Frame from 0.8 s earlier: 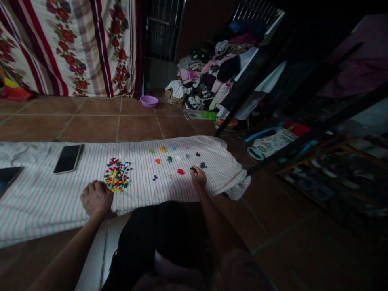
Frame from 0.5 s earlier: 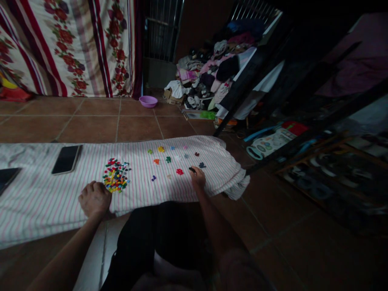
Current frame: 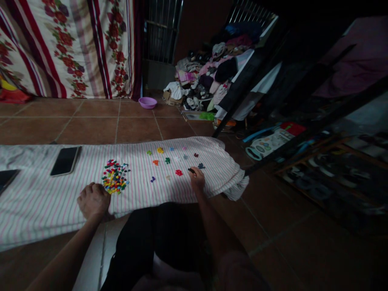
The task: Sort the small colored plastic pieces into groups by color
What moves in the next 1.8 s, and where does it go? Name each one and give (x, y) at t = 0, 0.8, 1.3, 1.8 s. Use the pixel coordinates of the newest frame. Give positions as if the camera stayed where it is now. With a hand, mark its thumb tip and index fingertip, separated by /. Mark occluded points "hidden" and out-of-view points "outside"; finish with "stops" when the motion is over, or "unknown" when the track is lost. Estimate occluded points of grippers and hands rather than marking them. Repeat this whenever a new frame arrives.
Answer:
right hand: (191, 172)/(190, 169) (194, 175)/(193, 171) (160, 177)/(153, 174) (130, 180)/(122, 179)

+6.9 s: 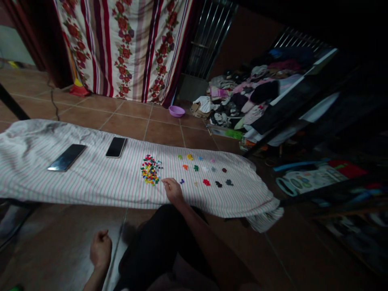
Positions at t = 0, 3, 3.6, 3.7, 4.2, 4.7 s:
small black plastic piece: (162, 181) (219, 183) hidden hidden hidden hidden
left hand: (110, 235)/(111, 234) (145, 177)/(144, 178) stops
right hand: (166, 184)/(161, 182) (221, 187)/(218, 183) (223, 191)/(221, 187) (223, 191)/(221, 186) (221, 189)/(219, 184) (220, 188)/(218, 183)

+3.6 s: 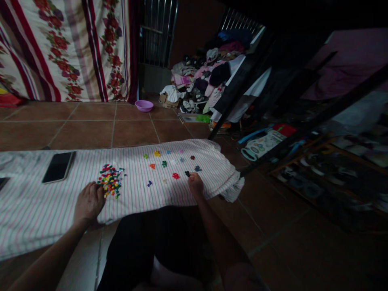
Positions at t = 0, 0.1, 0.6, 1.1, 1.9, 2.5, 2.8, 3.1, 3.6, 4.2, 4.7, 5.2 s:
small black plastic piece: hidden hidden hidden hidden hidden hidden hidden hidden (111, 180) (118, 182) (148, 179) (186, 174)
left hand: (103, 194)/(103, 194) (103, 194)/(103, 194) (103, 194)/(102, 193) (102, 193)/(102, 193) (101, 191)/(104, 190) (102, 191)/(104, 185) (103, 191)/(104, 186) (102, 190)/(104, 185) (102, 190)/(104, 186) (102, 191)/(103, 187) (102, 192)/(103, 189) (102, 193)/(103, 190)
right hand: (192, 179)/(189, 175) (191, 179)/(190, 174) (190, 177)/(189, 172) (189, 176)/(187, 171) (145, 179)/(141, 178) (119, 184)/(114, 183) (112, 186)/(111, 186) (113, 184)/(111, 185) (113, 182)/(111, 182) (120, 185)/(117, 183) (148, 181)/(147, 180) (188, 179)/(185, 175)

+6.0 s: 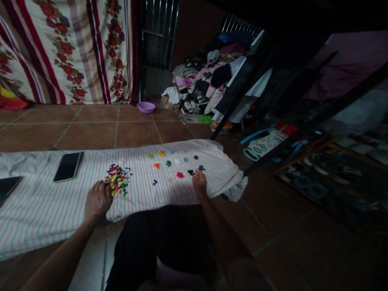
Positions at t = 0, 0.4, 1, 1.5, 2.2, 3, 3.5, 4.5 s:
left hand: (110, 191)/(110, 191) (110, 191)/(111, 191) (110, 191)/(111, 191) (110, 192)/(111, 191) (110, 191)/(111, 191) (108, 188)/(110, 184) stops
right hand: (196, 177)/(195, 171) (193, 176)/(192, 171) (192, 175)/(192, 170) (188, 174)/(190, 168) (188, 172)/(188, 169) (141, 179)/(137, 177) (127, 182)/(120, 177) (117, 180)/(112, 180)

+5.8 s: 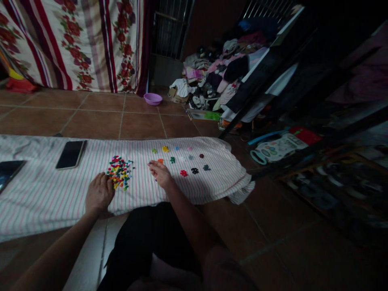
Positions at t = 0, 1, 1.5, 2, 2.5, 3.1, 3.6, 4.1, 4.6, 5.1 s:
small gray plastic piece: (149, 164) (205, 169) (208, 170) (209, 170) (208, 170) hidden hidden hidden hidden hidden
small light blue plastic piece: hidden hidden hidden hidden hidden hidden hidden (130, 175) (147, 162) (180, 148)
right hand: (149, 165)/(151, 163) (206, 171)/(204, 167) (212, 174)/(210, 171) (211, 175)/(208, 173) (210, 173)/(206, 171) (152, 176)/(148, 176) (132, 177)/(130, 175) (131, 178)/(130, 175) (149, 164)/(147, 161) (182, 150)/(179, 148)

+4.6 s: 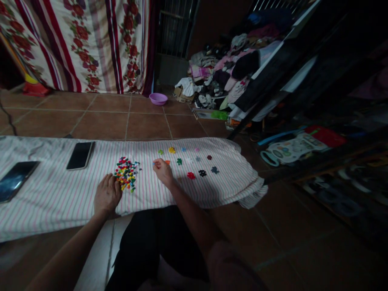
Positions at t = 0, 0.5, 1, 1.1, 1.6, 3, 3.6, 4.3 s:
small light blue plastic piece: (154, 163) (187, 150) (185, 148) stops
right hand: (155, 166)/(153, 163) (189, 151)/(186, 149) (187, 148)/(184, 147) (187, 148)/(184, 147) (185, 150)/(183, 147) (183, 147)/(181, 145) (143, 162)/(137, 161) (138, 166)/(134, 165)

